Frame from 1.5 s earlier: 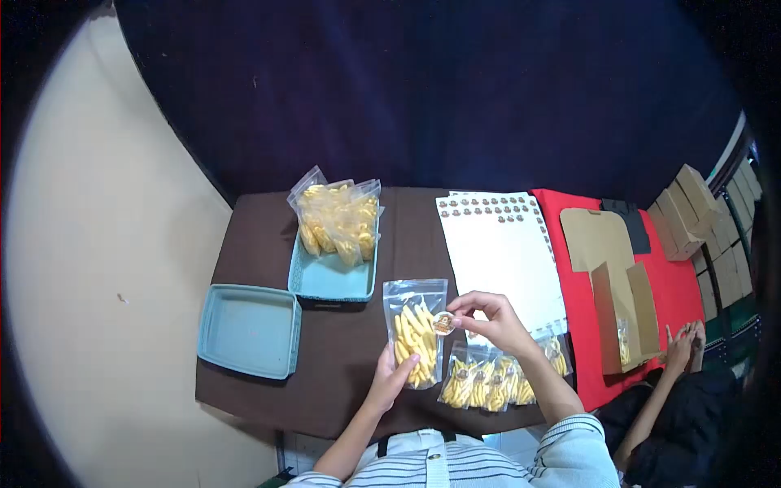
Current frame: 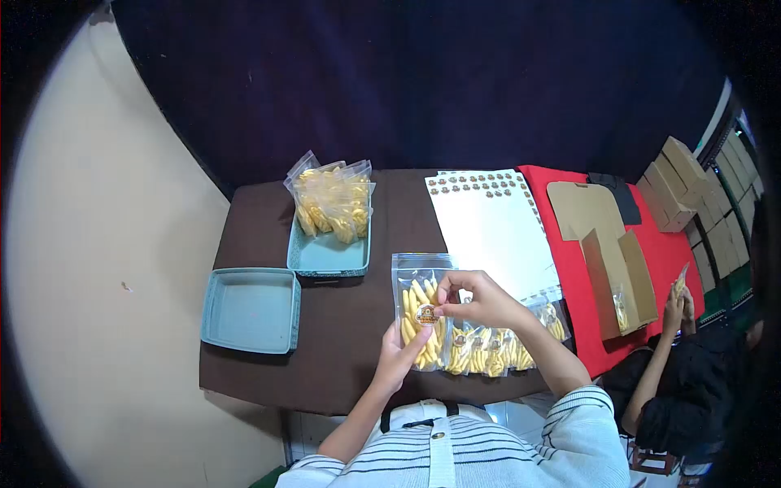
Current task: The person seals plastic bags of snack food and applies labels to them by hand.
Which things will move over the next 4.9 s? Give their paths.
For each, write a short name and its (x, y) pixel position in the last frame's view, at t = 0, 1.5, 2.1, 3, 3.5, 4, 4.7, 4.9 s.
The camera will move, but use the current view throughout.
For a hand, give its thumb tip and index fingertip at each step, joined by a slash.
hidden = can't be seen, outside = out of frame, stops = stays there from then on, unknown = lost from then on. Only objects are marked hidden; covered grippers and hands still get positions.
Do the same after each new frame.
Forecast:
left hand: (428, 329)/(423, 313) (401, 318)/(414, 305) stops
right hand: (437, 314)/(446, 306) (438, 332)/(443, 324) (437, 322)/(439, 319) (439, 324)/(440, 321) (450, 321)/(450, 316) (442, 324)/(442, 322) (442, 322)/(457, 305) (449, 315)/(472, 288)

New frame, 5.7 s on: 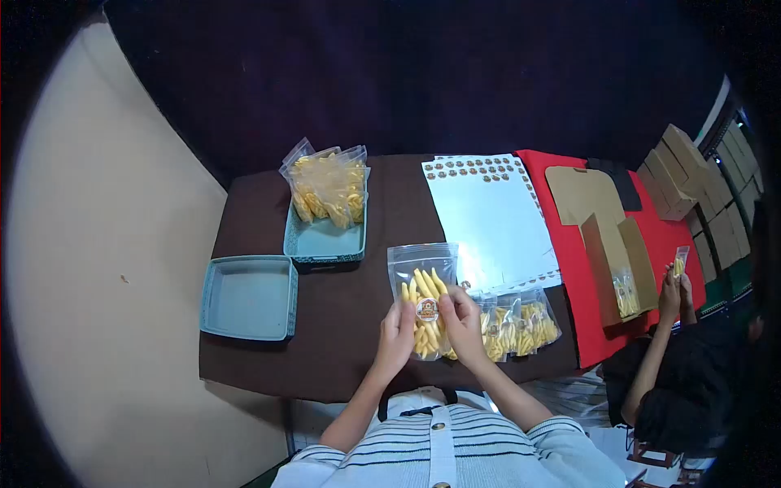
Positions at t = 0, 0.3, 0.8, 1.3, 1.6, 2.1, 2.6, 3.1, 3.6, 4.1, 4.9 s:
clear zip bag of yellow snack sticks: (425, 300) (425, 304) (434, 308) (432, 334) (428, 336) (410, 331) (427, 351) (407, 357) (427, 331) (400, 331) (427, 301)
round label sticker: (427, 310) (428, 311) (434, 317) (434, 338) (424, 346) (401, 341) hidden hidden hidden hidden hidden
left hand: (414, 304)/(418, 298) (424, 313)/(420, 298) (418, 302)/(411, 282) (427, 310)/(426, 306) (420, 312)/(416, 312) (390, 304)/(387, 305) (423, 307)/(425, 305) (433, 310)/(439, 300) (420, 308)/(415, 311) (380, 308)/(380, 315) (433, 339)/(413, 307)
right hand: (437, 299)/(433, 298) (432, 309)/(434, 300) (442, 313)/(441, 299) (445, 315)/(450, 303) (440, 319)/(446, 315) (446, 328)/(450, 323) (436, 370)/(423, 351) (438, 352)/(438, 345) (428, 314)/(432, 308) (421, 330)/(425, 322) (439, 314)/(435, 315)

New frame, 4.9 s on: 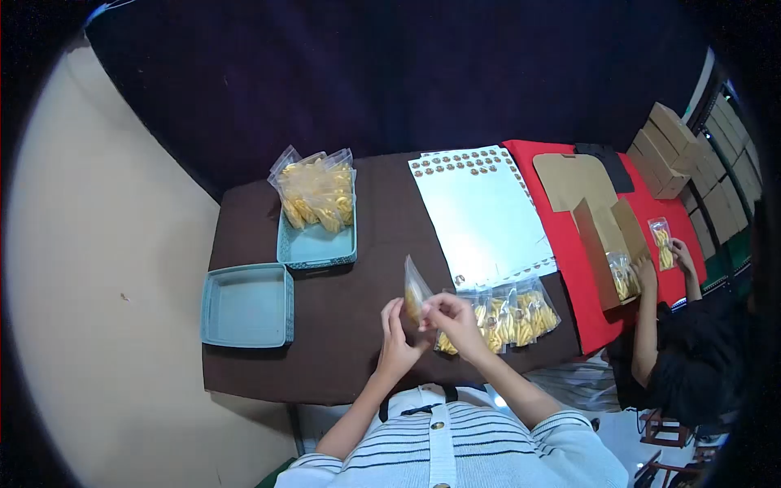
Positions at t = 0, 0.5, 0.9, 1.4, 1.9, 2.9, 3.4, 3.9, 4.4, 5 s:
clear zip bag of yellow snack sticks: (416, 295) (429, 323) (441, 327) (477, 324) (468, 325) stops
round label sticker: hidden (429, 322) (438, 327) (476, 325) (469, 323) stops
row of labeled snack bags: (500, 317) (500, 317) (500, 318) (524, 316) (521, 322) (525, 314) stops
clear zip bag of yellow snack sticks: hidden hidden hidden hidden hidden (389, 243) (420, 260) (382, 254) stops
round label sticker: hidden hidden hidden hidden hidden hidden hidden hidden (475, 173) (422, 196)
left hand: (425, 333)/(402, 302) (421, 329)/(419, 323) (437, 334)/(428, 320) (480, 334)/(471, 318) (452, 304)/(435, 291) (375, 253)/(363, 234) (419, 283)/(413, 264) (385, 271)/(383, 263) (378, 263)/(374, 255) (383, 269)/(374, 253)
right hand: (427, 307)/(424, 308) (500, 297)/(504, 292) (538, 304)/(556, 303) (562, 308)/(579, 310) (566, 302)/(586, 301) (454, 279)/(452, 276) (424, 255)/(421, 260) (468, 192)/(469, 193) (474, 179)/(475, 174) (429, 194)/(430, 192)

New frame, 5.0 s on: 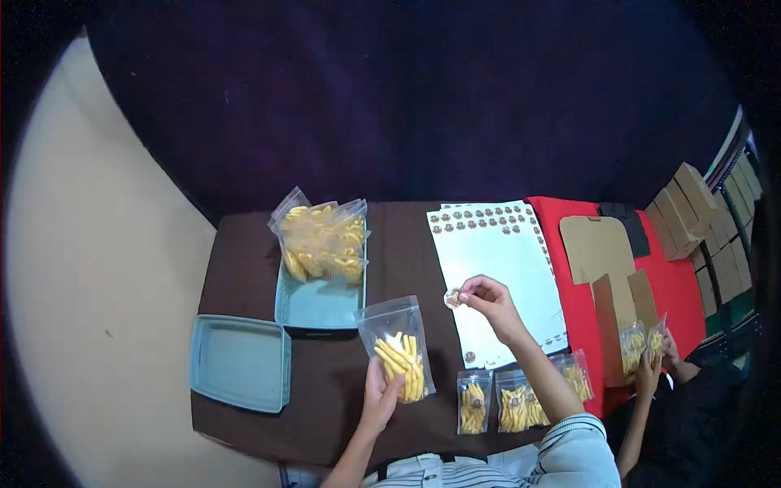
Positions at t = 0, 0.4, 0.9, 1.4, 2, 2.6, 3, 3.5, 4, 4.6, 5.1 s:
clear zip bag of yellow snack sticks: (397, 350) (432, 394) (440, 418) (441, 419) (439, 426) (438, 426) (440, 430) (432, 444) (431, 461) (423, 455) (444, 409)
round label sticker: (454, 298) (443, 413) (446, 435) (442, 429) (442, 432) (443, 430) (443, 435) (430, 449) (429, 465) (420, 461) hidden
left hand: (400, 374)/(390, 352) (427, 416)/(421, 390) (440, 438)/(435, 415) (438, 437)/(434, 417) (435, 435)/(434, 421) (430, 430)/(432, 422) (437, 432)/(431, 427) (411, 426)/(408, 421) (425, 437)/(421, 435) unknown
right hand: (463, 297)/(463, 294) (453, 412)/(456, 398) (456, 435)/(465, 416) (457, 433)/(480, 406) (446, 436)/(455, 430) (458, 423)/(452, 429) (451, 431)/(452, 428) (441, 443)/(448, 425) (443, 448)/(453, 444) (464, 449)/(470, 445) (455, 433)/(453, 427)

